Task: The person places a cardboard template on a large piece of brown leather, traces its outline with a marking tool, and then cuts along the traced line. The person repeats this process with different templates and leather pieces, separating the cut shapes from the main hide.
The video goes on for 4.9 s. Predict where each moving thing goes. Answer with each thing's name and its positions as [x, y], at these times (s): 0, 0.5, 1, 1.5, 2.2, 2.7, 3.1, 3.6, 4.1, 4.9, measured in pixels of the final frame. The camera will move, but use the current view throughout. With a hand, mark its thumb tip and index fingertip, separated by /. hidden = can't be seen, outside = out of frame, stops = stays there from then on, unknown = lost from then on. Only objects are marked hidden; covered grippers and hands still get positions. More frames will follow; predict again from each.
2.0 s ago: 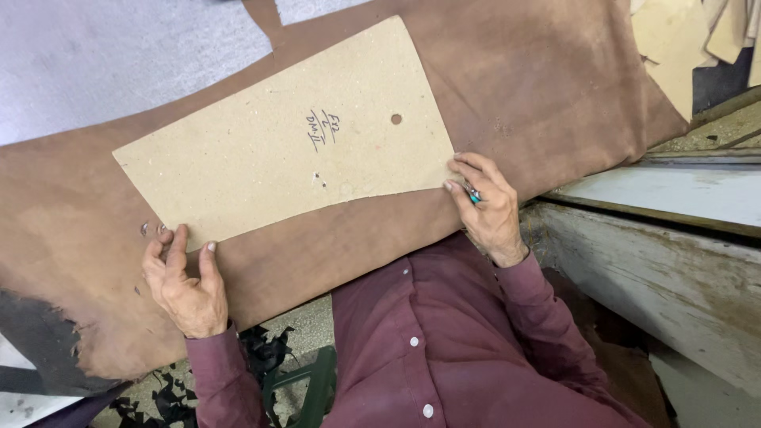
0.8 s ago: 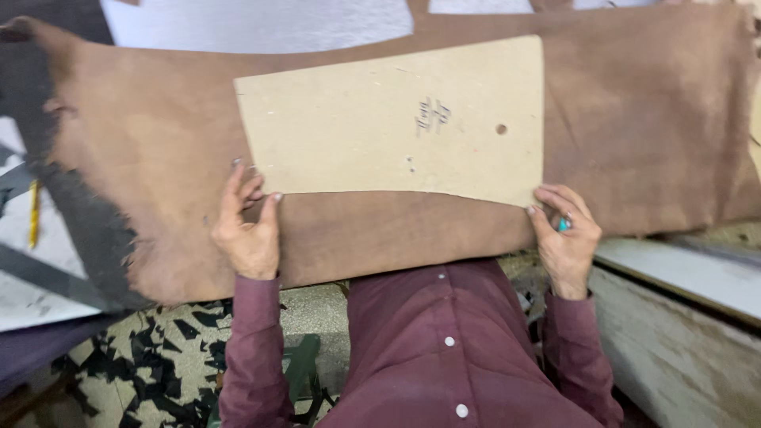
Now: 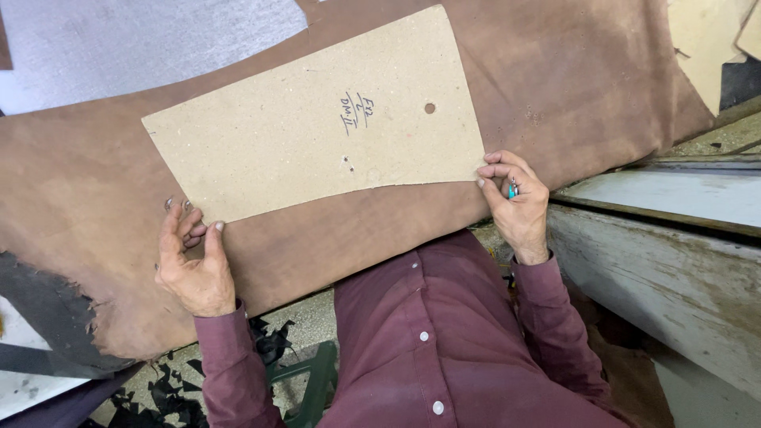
tapered cardboard template: [327, 125] [325, 123] [330, 116] [327, 117] [333, 126] [334, 116] [331, 128] [331, 128] [331, 128] [277, 184]
turquoise-handled cutting knife: [511, 189] [508, 191] [520, 194] [527, 202] outside outside outside [675, 85] [547, 170] [480, 278]
left hand: [216, 226]/[174, 203] [220, 223]/[205, 204] [276, 190]/[212, 188] [284, 189]/[222, 181] [328, 180]/[277, 153] [410, 139]/[358, 94] [413, 152]/[363, 105] [413, 162]/[369, 116] [409, 173]/[367, 131] [263, 208]/[234, 196]
right hand: [481, 180]/[483, 171] [480, 181]/[483, 166] [482, 169]/[499, 152] [488, 172]/[503, 158] outside unknown

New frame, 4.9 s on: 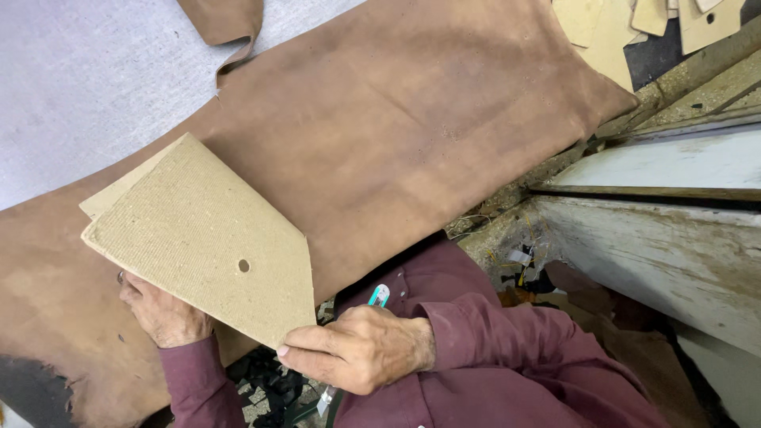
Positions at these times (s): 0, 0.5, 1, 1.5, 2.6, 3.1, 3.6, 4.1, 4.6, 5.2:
tapered cardboard template: [208, 238] [216, 231] [259, 170] [223, 188] [254, 166] [211, 191] [248, 175] [252, 177] [246, 171] [229, 172]
turquoise-handled cutting knife: [376, 300] [389, 282] [424, 192] [406, 272] [426, 195] [379, 284] [423, 188] [422, 191] [420, 187] [403, 243]
left hand: [203, 262]/[169, 257] [207, 259]/[159, 244] [205, 258]/[153, 247] [205, 256]/[150, 241] [205, 258]/[148, 243] [204, 260]/[147, 247] [203, 262]/[141, 255] [203, 260]/[121, 264] [207, 253]/[141, 248] [230, 238]/[158, 231]
right hand: [310, 360]/[290, 345] [322, 337]/[307, 322] [401, 193]/[405, 167] [360, 262]/[360, 241] [403, 196]/[401, 166] [351, 281]/[334, 259] [399, 186]/[399, 168] [397, 188]/[398, 172] [395, 186]/[395, 169] [358, 227]/[365, 212]

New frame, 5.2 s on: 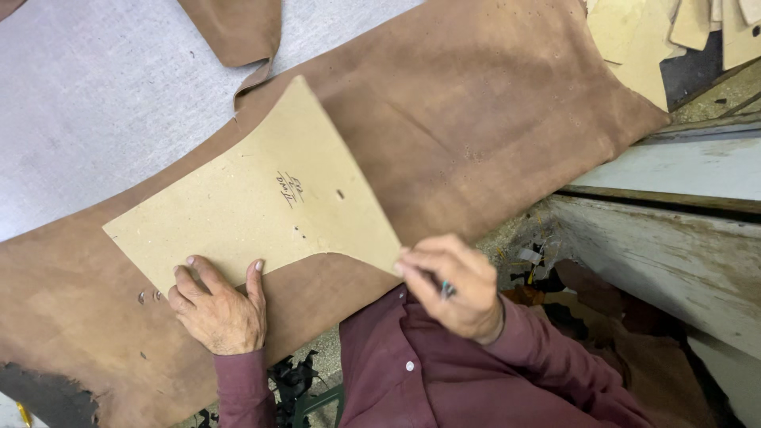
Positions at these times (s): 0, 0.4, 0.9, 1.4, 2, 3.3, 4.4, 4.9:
tapered cardboard template: [262, 202] [279, 194] [291, 185] [328, 171] [272, 198] [265, 207] stops
turquoise-handled cutting knife: [445, 288] [445, 224] [437, 213] [435, 199] [430, 214] [186, 209] [311, 99] [452, 32]
left hand: [259, 262]/[190, 258] [271, 255]/[205, 245] [242, 262]/[187, 268] [283, 349]/[260, 356] [165, 355]/[114, 353] [241, 230]/[143, 239] [250, 233]/[144, 238] [252, 241]/[152, 243]
right hand: [398, 268]/[406, 255] [425, 216]/[427, 193] [419, 215]/[410, 179] [424, 215]/[416, 183] [411, 229]/[395, 186] [200, 210]/[181, 203] [262, 135]/[239, 126] [389, 65]/[372, 60]

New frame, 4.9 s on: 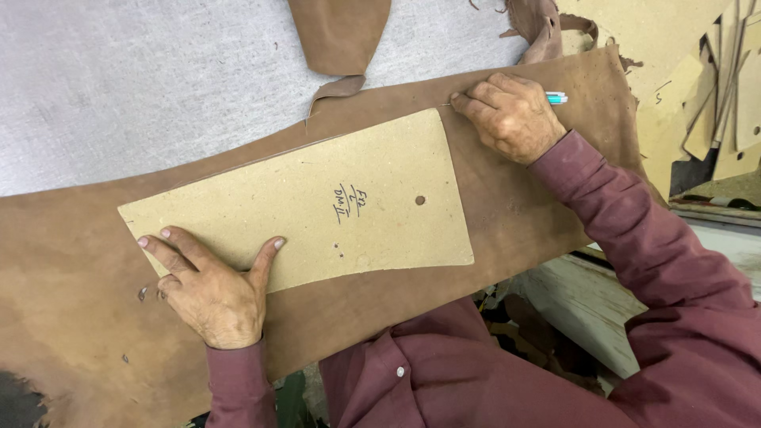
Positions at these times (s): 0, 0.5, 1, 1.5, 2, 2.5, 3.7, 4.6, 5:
turquoise-handled cutting knife: [547, 99] [446, 121] [437, 126] [470, 283] [481, 289] [495, 268] [394, 300] [539, 294] [557, 291]
left hand: [277, 249]/[165, 235] [438, 260]/[412, 195] [436, 262]/[411, 196] [435, 260]/[409, 196] [441, 260]/[415, 196] [254, 288]/[255, 238] [199, 274]/[249, 222] [315, 244]/[376, 227] [309, 256]/[374, 228]
right hand: [471, 108]/[458, 100] [454, 131]/[451, 121] [447, 141]/[447, 133] [472, 291]/[476, 278] [483, 300]/[488, 287] [480, 266]/[483, 255] [331, 297]/[316, 285] [476, 299]/[469, 277] [498, 293]/[488, 275]

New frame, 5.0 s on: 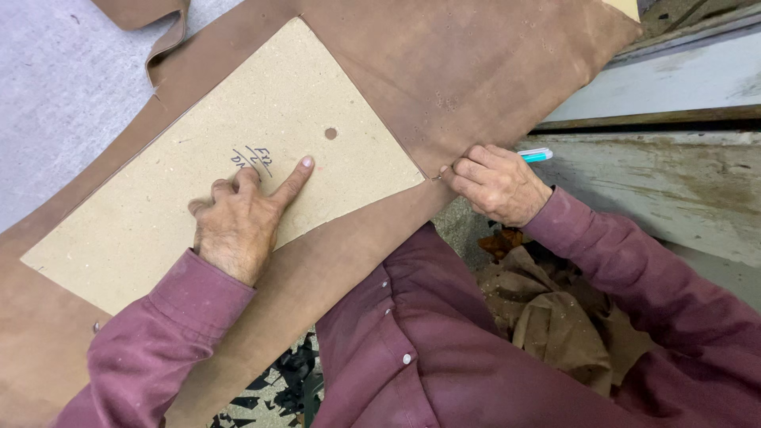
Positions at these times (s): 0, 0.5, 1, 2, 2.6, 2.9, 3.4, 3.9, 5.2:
tapered cardboard template: [232, 172] [232, 172] [232, 172] [232, 172] [232, 172] [239, 172] [290, 90] outside outside
turquoise-handled cutting knife: [527, 157] [449, 206] [66, 295] [158, 348] [337, 251] [390, 167] [501, 66] outside hidden
left hand: [251, 221]/[306, 167] [150, 240]/[173, 194] [133, 182]/[178, 156] [122, 204]/[169, 156] [38, 234]/[7, 229] [58, 230]/[33, 218] [46, 218]/outside outside outside
right hand: [465, 186]/[444, 169] [437, 212]/[431, 187] [87, 300]/[72, 282] [181, 370]/[153, 349] [313, 246]/[331, 215] [361, 171]/[400, 127] [447, 72]/[451, 49] outside unknown

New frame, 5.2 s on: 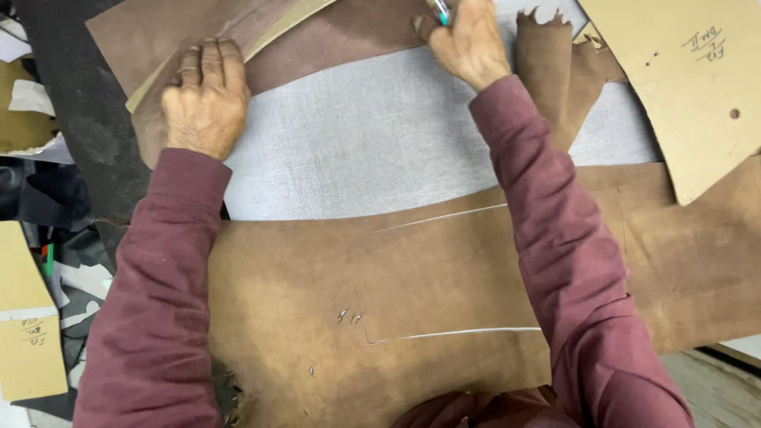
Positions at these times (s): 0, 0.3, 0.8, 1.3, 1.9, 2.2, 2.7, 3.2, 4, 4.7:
turquoise-handled cutting knife: hidden [649, 159] [632, 264] [646, 256] [718, 322] [635, 333] [635, 326] [638, 312] [419, 314] [504, 202]
wide brown leather panel: hidden [458, 107] [498, 138] [508, 139] [523, 228] [496, 271] [496, 278] [493, 261] [520, 335] [520, 335]
long curved brown leather panel: [208, 50] [212, 39] [196, 71] [196, 71] [196, 71] [196, 71] [196, 71] [204, 54] [391, 335] [347, 258]
left hand: [234, 50]/[219, 21] [231, 65]/[219, 32] [428, 203]/[431, 165] [401, 146]/[363, 116] [376, 260]/[357, 245] [382, 306]/[369, 286] [369, 294]/[351, 272] [206, 121]/[190, 102] outside [240, 253]/[235, 231]

